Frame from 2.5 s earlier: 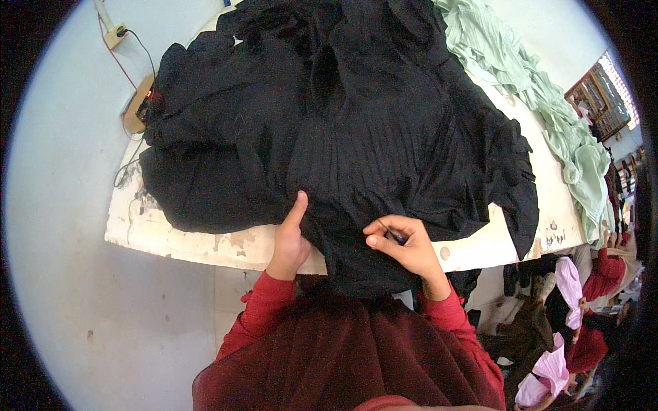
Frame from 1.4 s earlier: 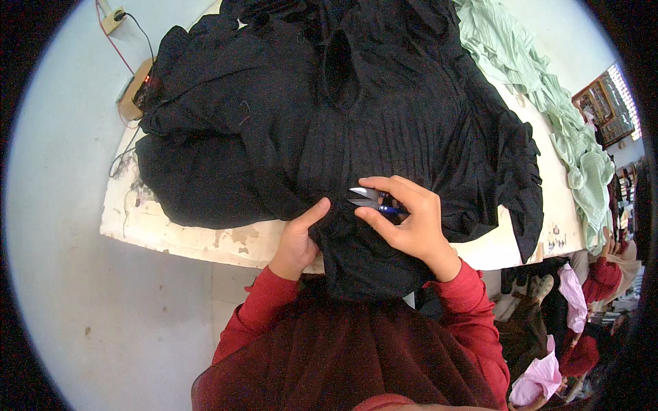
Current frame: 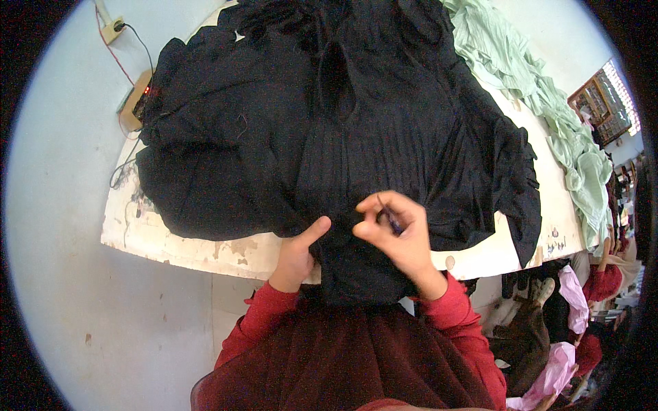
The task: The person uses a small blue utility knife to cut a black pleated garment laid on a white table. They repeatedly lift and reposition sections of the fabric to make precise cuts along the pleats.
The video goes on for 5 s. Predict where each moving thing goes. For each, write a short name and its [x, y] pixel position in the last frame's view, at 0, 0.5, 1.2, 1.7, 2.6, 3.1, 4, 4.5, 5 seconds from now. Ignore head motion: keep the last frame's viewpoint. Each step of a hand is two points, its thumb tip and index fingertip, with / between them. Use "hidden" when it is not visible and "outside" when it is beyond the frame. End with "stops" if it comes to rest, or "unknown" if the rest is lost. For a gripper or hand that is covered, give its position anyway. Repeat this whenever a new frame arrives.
small blue thread snips: [390, 220] [375, 220] [377, 229] [377, 230] [378, 222] [372, 224] [387, 222] [373, 228] [384, 224]
left hand: [323, 218]/[325, 202] [336, 238]/[317, 211] [329, 238]/[316, 207] [329, 236]/[321, 210] [342, 252]/[317, 215] [341, 250]/[316, 215] [336, 246]/[319, 219] [335, 249]/[317, 218] [335, 252]/[317, 217]
right hand: [353, 224]/[357, 211] [356, 219]/[350, 230] [362, 236]/[367, 218] [362, 237]/[367, 220] [357, 226]/[346, 210] [360, 232]/[364, 214] [361, 230]/[365, 203] [357, 230]/[363, 214] [353, 230]/[357, 207]

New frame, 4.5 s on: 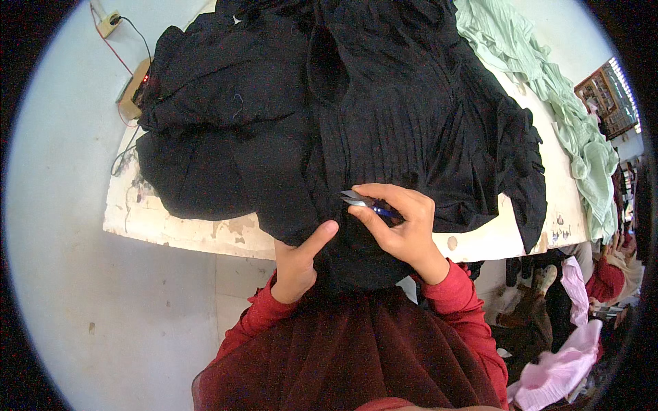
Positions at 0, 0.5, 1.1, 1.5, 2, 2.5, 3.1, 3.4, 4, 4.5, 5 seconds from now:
black pleated garment: [365, 150] [365, 150] [365, 151] [365, 150] [367, 151] [363, 152] [365, 153] [365, 152] [367, 144] [366, 128] [362, 156]
small blue thread snips: [370, 204] [381, 200] [368, 206] [363, 204] [369, 204] [376, 207] [370, 209] [371, 208] [434, 119] [440, 81] [403, 136]
left hand: [332, 226]/[313, 194] [332, 229]/[314, 195] [334, 230]/[319, 201] [333, 231]/[321, 204] [343, 227]/[331, 210] [329, 230]/[313, 208] [328, 233]/[312, 208] [328, 232]/[312, 205] [251, 241]/[241, 211] [331, 114]/[312, 93] [321, 149]/[316, 145]
right hand: [354, 206]/[359, 190] [350, 206]/[354, 182] [355, 213]/[361, 194] [352, 210]/[357, 194] [336, 198]/[341, 200] [351, 216]/[357, 186] [352, 213]/[360, 196] [353, 210]/[360, 194] [399, 114]/[422, 91] [413, 70]/[417, 67] [366, 137]/[364, 104]

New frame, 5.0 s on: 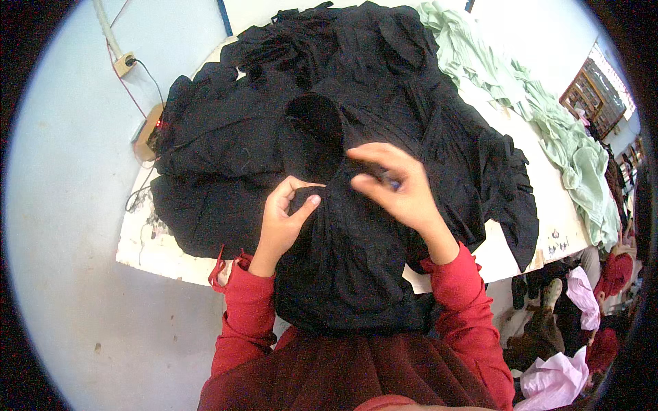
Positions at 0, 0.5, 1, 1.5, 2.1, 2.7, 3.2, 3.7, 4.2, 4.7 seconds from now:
black pleated garment: [355, 200] [347, 197] [348, 207] [345, 212] [342, 218] [345, 210] [343, 207] [344, 226] stops
small blue thread snips: [387, 180] [391, 214] [363, 197] [356, 202] [338, 201] [349, 161] [370, 196] [364, 219] [371, 228] [364, 227]
left hand: [318, 196]/[314, 193] [329, 209]/[314, 193] [330, 213]/[313, 197] [332, 215]/[317, 197] [333, 216]/[320, 194] [330, 216]/[313, 193] [315, 227]/[308, 234] [316, 239]/[312, 251] [318, 240]/[316, 251] [320, 243]/[319, 253]
right hand: [356, 184]/[352, 155] [362, 234]/[356, 230] [351, 203]/[356, 189] [349, 207]/[352, 197] [348, 207]/[356, 196] [327, 161]/[325, 151] [348, 200]/[348, 191] [332, 226]/[328, 209] [354, 233]/[362, 213] [348, 226]/[356, 215]

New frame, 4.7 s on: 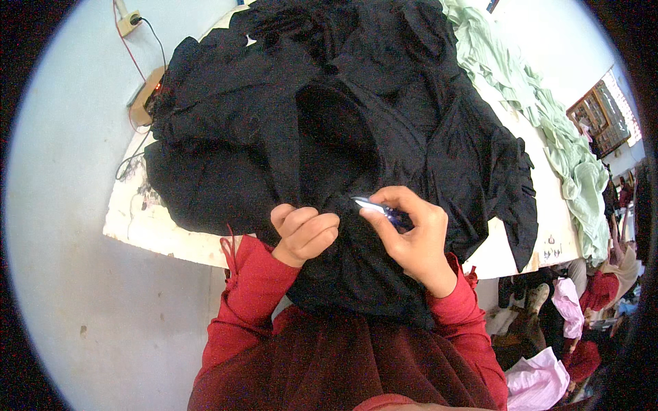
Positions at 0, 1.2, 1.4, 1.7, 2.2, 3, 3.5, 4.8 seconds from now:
small blue thread snips: [383, 211] [385, 212] [386, 214] [387, 212] [368, 211] [493, 156] [394, 192] [397, 207]
left hand: [329, 224]/[328, 234] [335, 225]/[334, 232] [336, 225]/[334, 232] [336, 225]/[334, 232] [338, 225]/[334, 231] [331, 222]/[327, 230] [332, 224]/[328, 233] [335, 216]/[343, 202]
right hand: [367, 208]/[376, 197] [370, 212]/[384, 203] [368, 211]/[382, 202] [371, 214]/[383, 204] [363, 217]/[373, 206] [464, 142]/[477, 125] [374, 184]/[370, 178] [369, 202]/[370, 187]

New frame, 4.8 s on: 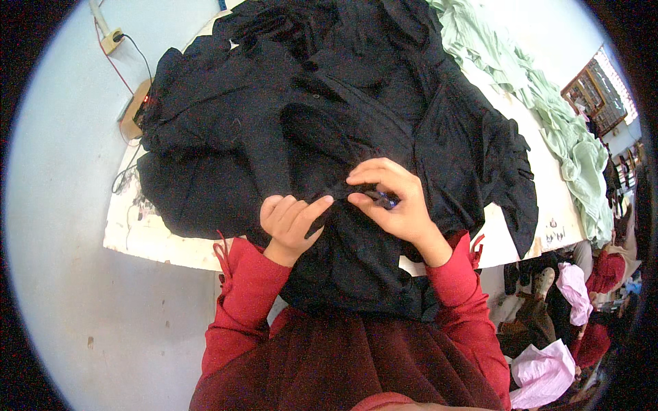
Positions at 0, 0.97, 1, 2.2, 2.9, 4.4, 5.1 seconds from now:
black pleated garment: [347, 195] [347, 199] [347, 198] [342, 195] [340, 180] [342, 172] [333, 181]
small blue thread snips: [383, 199] [412, 192] [402, 199] [372, 209] [386, 161] [421, 195] [464, 149]
left hand: [323, 213]/[329, 198] [322, 220]/[331, 218] [322, 220]/[331, 218] [323, 215]/[331, 210] [205, 163]/[217, 149] [284, 241]/[264, 190] [352, 254]/[315, 202]
right hand: [354, 196]/[353, 181] [376, 180]/[373, 165] [362, 199]/[357, 180] [355, 207]/[364, 197] [355, 165]/[352, 158] [406, 203]/[409, 170] [439, 152]/[438, 143]

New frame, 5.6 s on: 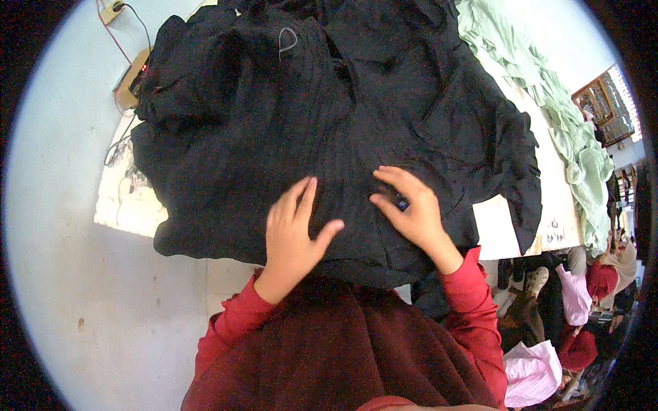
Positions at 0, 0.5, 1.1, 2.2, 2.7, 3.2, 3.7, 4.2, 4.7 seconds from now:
black pleated garment: [339, 154] [340, 158] [333, 158] [327, 153] [335, 178] stops
small blue thread snips: [397, 199] [393, 220] [379, 215] [364, 185] [396, 226] [387, 200] [360, 202] [385, 207] [371, 203]
left hand: [339, 223]/[313, 179] [329, 181]/[327, 181] [330, 194]/[326, 182] [304, 175]/[305, 168] [344, 232]/[328, 194] [326, 196]/[326, 196] [326, 197]/[326, 197] [330, 212]/[323, 198] [315, 197]/[314, 198]
right hand: [377, 197]/[380, 173] [383, 220]/[381, 191] [359, 221]/[356, 204] [346, 189]/[353, 171] [394, 232]/[381, 207] [372, 214]/[372, 188] [350, 207]/[355, 198] [368, 214]/[372, 197] [356, 212]/[358, 195]

